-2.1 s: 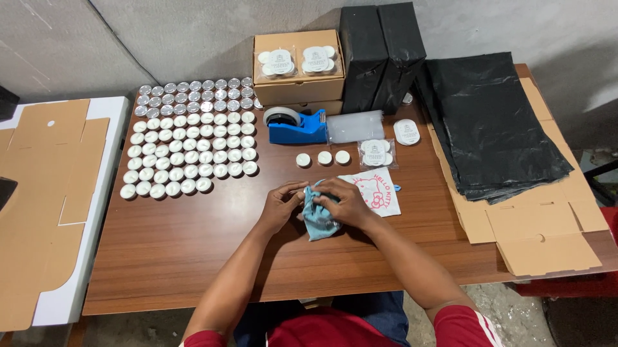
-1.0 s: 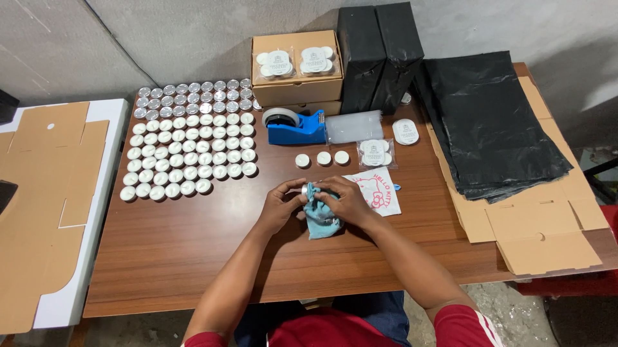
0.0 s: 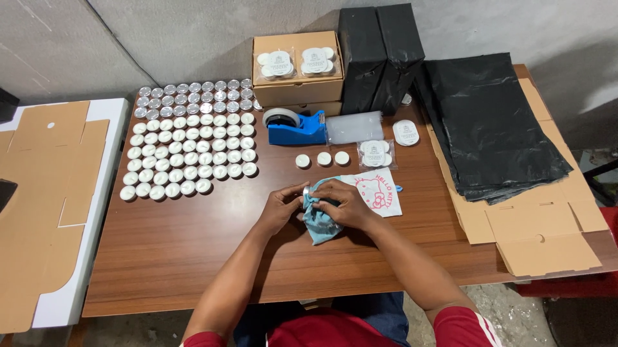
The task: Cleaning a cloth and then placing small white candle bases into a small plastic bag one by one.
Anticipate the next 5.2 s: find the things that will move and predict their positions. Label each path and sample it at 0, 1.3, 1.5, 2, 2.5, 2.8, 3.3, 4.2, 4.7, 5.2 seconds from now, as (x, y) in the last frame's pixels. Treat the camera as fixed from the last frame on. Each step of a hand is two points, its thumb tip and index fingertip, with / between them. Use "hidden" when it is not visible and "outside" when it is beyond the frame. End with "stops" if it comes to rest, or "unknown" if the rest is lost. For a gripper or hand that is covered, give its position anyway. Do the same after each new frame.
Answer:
white tealight candle in metal cup: (306, 192) (306, 190) (306, 193) (305, 194) (307, 194) (307, 192) (307, 192) (305, 192) (306, 187) (284, 163)
left hand: (307, 197)/(308, 181) (310, 198)/(308, 181) (308, 197)/(307, 182) (309, 198)/(309, 183) (310, 200)/(309, 184) (311, 202)/(309, 184) (309, 200)/(308, 184) (309, 199)/(308, 183) (307, 192)/(306, 177) (281, 170)/(279, 155)

